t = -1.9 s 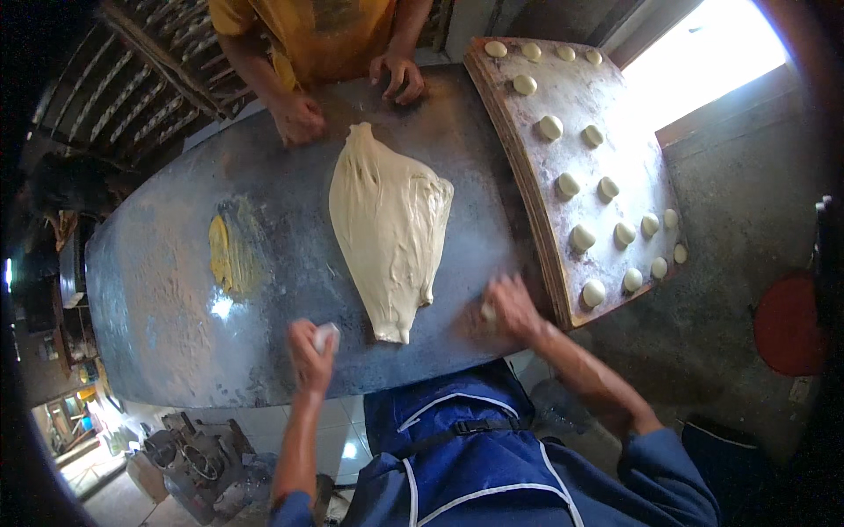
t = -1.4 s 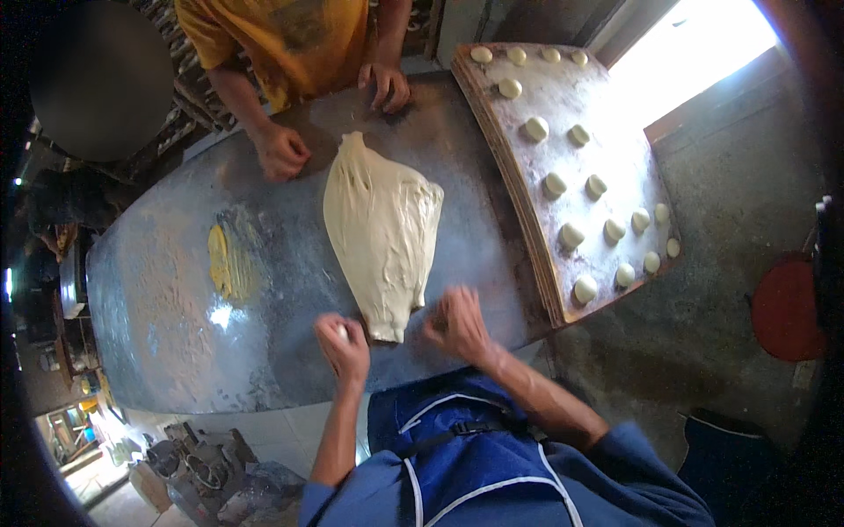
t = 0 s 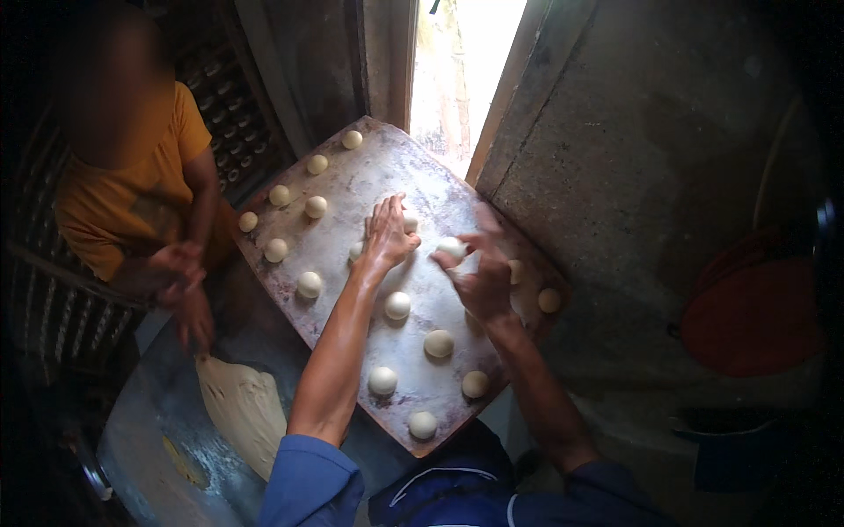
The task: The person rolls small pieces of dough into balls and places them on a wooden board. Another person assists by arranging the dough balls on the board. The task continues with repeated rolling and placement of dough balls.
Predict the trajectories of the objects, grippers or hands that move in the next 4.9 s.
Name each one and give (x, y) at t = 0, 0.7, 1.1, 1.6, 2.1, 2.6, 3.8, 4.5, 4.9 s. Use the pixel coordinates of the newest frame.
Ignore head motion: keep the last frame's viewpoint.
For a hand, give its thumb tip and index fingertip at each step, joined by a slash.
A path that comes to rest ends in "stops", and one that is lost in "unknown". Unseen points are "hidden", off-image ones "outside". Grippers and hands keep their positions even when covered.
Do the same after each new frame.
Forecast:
small dough ball: (450, 250) (443, 269) stops
small dough ball: hidden hidden hidden hidden (283, 522) (247, 485) (267, 506) (254, 485) (275, 505)
small dough ball: hidden hidden hidden (273, 512) (368, 475) (345, 430) outside (328, 444) (353, 464)
left hand: (408, 232)/(400, 183) (303, 481)/(285, 478) (297, 486)/(316, 485) (320, 490)/(315, 481) (289, 518)/(275, 511) (254, 478)/(242, 480) (279, 509)/(261, 498) (259, 480)/(253, 485) (271, 496)/(264, 500)
right hand: (430, 274)/(472, 218) (325, 485)/(333, 485) (317, 487)/(326, 483) (267, 518)/(264, 511) (368, 473)/(359, 466) (331, 431)/(333, 418) outside (322, 439)/(326, 429) (347, 463)/(342, 456)

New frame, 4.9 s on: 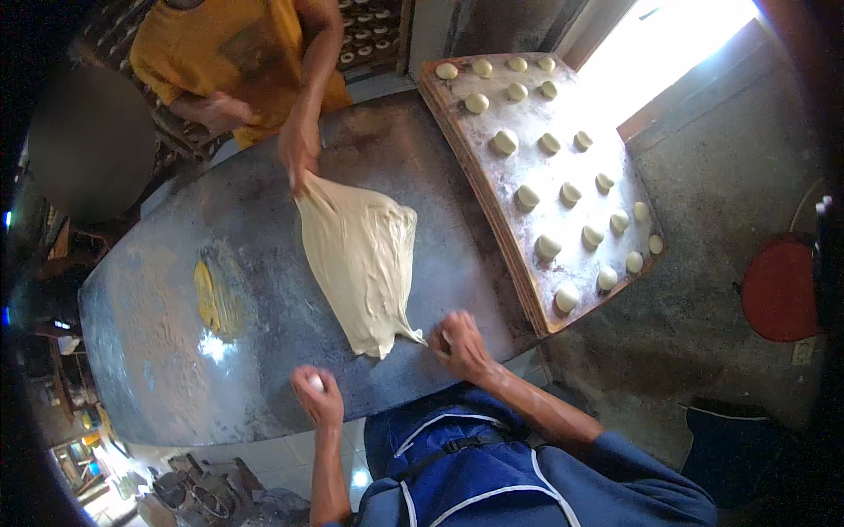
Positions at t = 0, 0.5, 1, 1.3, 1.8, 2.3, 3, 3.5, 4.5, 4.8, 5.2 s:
small dough ball: (316, 382) (285, 400) (617, 120) (604, 136) stops
small dough ball: (443, 343) (560, 260) (670, 162) (624, 172) stops
small dough ball: hidden hidden hidden hidden hidden hidden (420, 390) (342, 399) (343, 372) (331, 365) (336, 394)
small dough ball: hidden hidden hidden hidden hidden hidden hidden hidden (430, 350) (419, 349) (454, 358)
left hand: (315, 370)/(305, 373) (290, 408)/(292, 397) (609, 128)/(625, 105) (595, 172)/(604, 129) (385, 395)/(373, 389) (409, 352)/(433, 354) (420, 356)/(410, 350) (343, 394)/(334, 384) (353, 358)/(340, 361) (335, 352)/(327, 355) (336, 384)/(330, 387)
right hand: (438, 340)/(442, 328) (465, 339)/(471, 332) (662, 166)/(688, 157) (612, 204)/(659, 178) (412, 331)/(385, 299) (421, 347)/(421, 352) (378, 388)/(370, 381) (446, 367)/(451, 349) (419, 356)/(432, 335) (414, 347)/(428, 331) (441, 354)/(453, 338)

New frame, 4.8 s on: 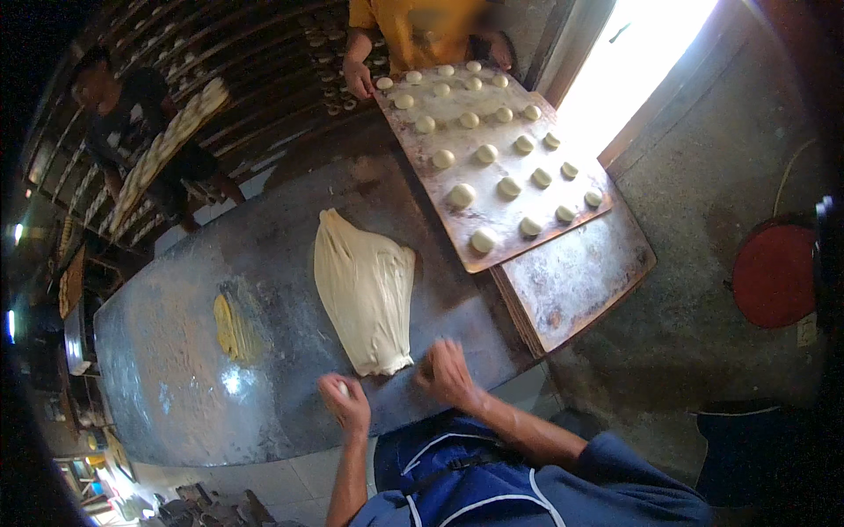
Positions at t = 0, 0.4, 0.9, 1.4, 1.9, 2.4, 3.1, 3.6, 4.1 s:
small dough ball: (343, 389) (346, 415) (334, 425) (541, 262) stops
small dough ball: (425, 374) (458, 382) (467, 376) (564, 308) stops
small dough ball: hidden hidden hidden hidden hidden hidden (444, 478) (356, 393) (316, 381)
small dough ball: hidden hidden hidden hidden hidden hidden (387, 409) (434, 386) (468, 337)
left hand: (347, 378)/(339, 381) (348, 408)/(342, 410) (335, 431)/(338, 414) (535, 287)/(532, 239) (361, 367)/(349, 344) (401, 359)/(417, 362) (445, 485)/(444, 470) (363, 386)/(348, 385) (329, 366)/(315, 366)
right hand: (420, 373)/(432, 357) (446, 379)/(456, 364) (467, 383)/(468, 364) (548, 323)/(584, 291) (447, 405)/(442, 397) (410, 399)/(418, 398) (379, 413)/(367, 404) (423, 382)/(436, 365) (455, 341)/(464, 322)

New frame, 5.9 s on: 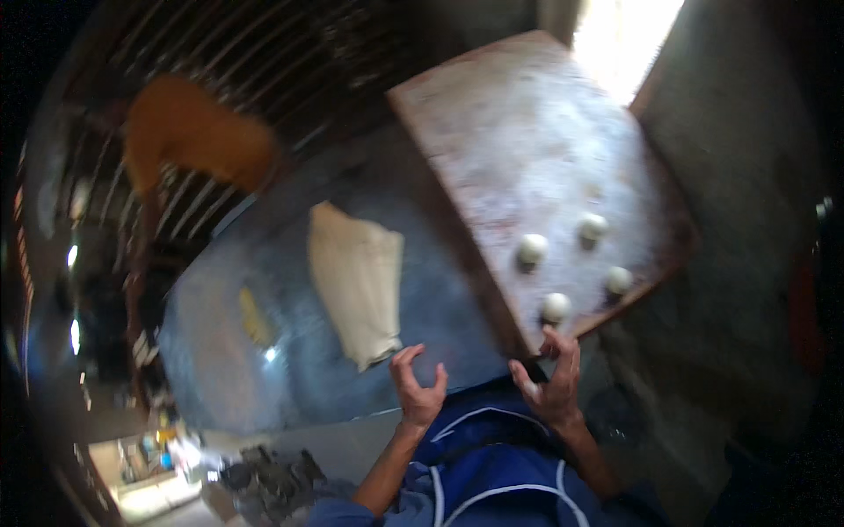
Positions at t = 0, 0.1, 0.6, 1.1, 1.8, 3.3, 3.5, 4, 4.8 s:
small dough ball: hidden hidden hidden hidden (372, 461) (362, 388) (329, 367) (334, 396) (622, 198)
small dough ball: hidden hidden hidden hidden hidden (447, 362) (434, 327) (478, 347) (647, 244)
left hand: (442, 359)/(421, 339) (380, 370)/(352, 362) (388, 367)/(377, 354) (404, 341)/(409, 350) (374, 468)/(376, 458) (368, 378)/(358, 383) (343, 361)/(334, 364) (341, 400)/(338, 392) (597, 266)/(617, 207)
right hand: (513, 359)/(547, 323) (464, 398)/(468, 366) (399, 350)/(397, 367) (412, 399)/(422, 400) (363, 386)/(365, 379) (437, 369)/(443, 351) (429, 326)/(436, 314) (468, 361)/(473, 352) (630, 294)/(679, 286)

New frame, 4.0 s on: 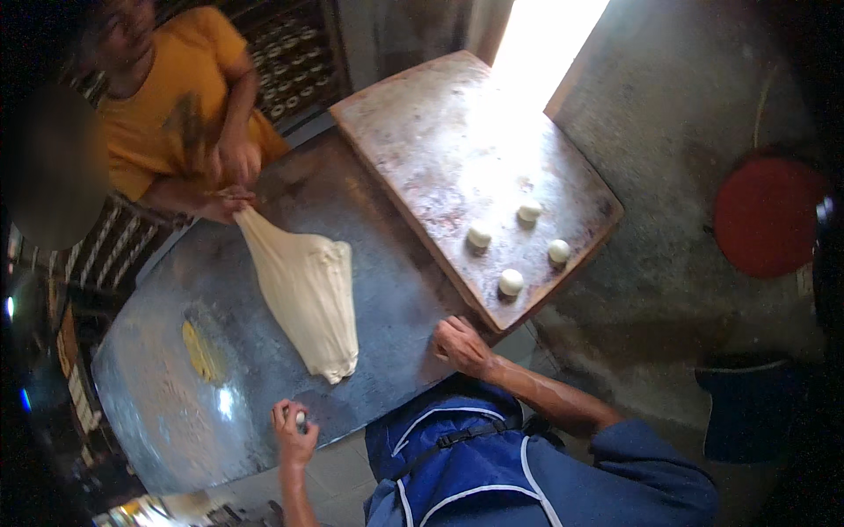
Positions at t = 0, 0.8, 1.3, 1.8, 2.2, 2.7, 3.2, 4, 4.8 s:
small dough ball: (301, 419) (560, 192) stops
small dough ball: (442, 345) (586, 227) stops
small dough ball: hidden hidden hidden hidden hidden (355, 455) (321, 396) (298, 402) (298, 413)
small dough ball: hidden hidden hidden hidden hidden (319, 388) (366, 368) (434, 335) (405, 344)
left hand: (308, 423)/(304, 414) (547, 249)/(560, 196) (347, 384)/(306, 372) (342, 402)/(351, 391) (328, 354)/(342, 363) (368, 452)/(362, 430) (320, 387)/(308, 384) (297, 397)/(289, 399) (304, 406)/(293, 408)
right hand: (435, 359)/(439, 349) (578, 271)/(619, 258) (437, 371)/(435, 353) (348, 371)/(351, 373) (352, 499)/(303, 477) (317, 400)/(305, 379) (396, 379)/(393, 370) (422, 347)/(426, 324) (400, 345)/(409, 334)

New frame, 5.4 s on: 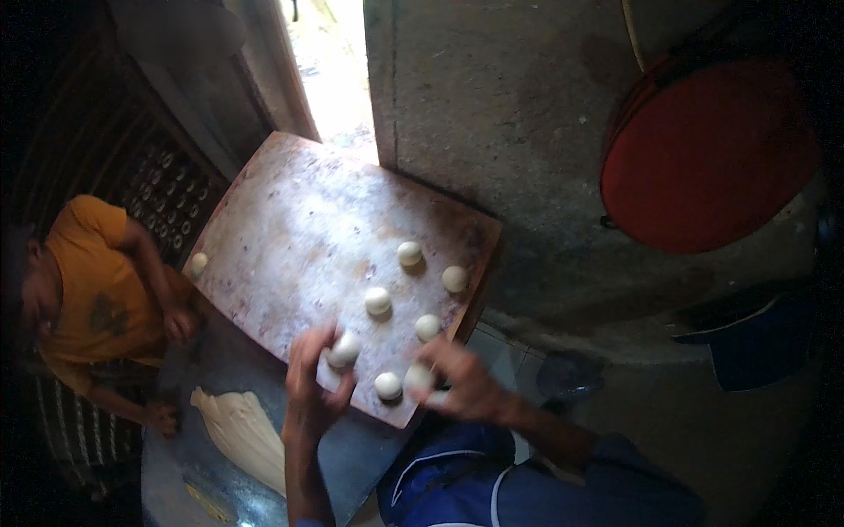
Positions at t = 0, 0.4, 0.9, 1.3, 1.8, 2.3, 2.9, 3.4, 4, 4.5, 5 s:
small dough ball: (454, 278) (454, 278) (375, 435) (369, 455) (330, 429) (375, 438) (383, 444) (447, 284) stops
small dough ball: (343, 349) (430, 214) stops
small dough ball: (419, 379) (489, 231) (476, 235) stops
left hand: (347, 366)/(333, 327) (435, 253)/(421, 196) (382, 453)/(355, 441) (302, 493)/(298, 493) (278, 472)/(258, 477) (270, 472)/(255, 470) (261, 480)/(250, 481) (278, 517)/(271, 514) (307, 479)/(322, 469) (303, 462)/(327, 459) (331, 486)/(336, 485)
right hand: (414, 390)/(414, 362) (478, 262)/(498, 221) (367, 447)/(357, 426) (360, 459)/(349, 445) (326, 430)/(323, 419) (365, 434)/(363, 428) (380, 455)/(379, 440) (440, 358)/(472, 302) (336, 495)/(311, 477) (328, 478)/(343, 481) (298, 526)/(288, 522)

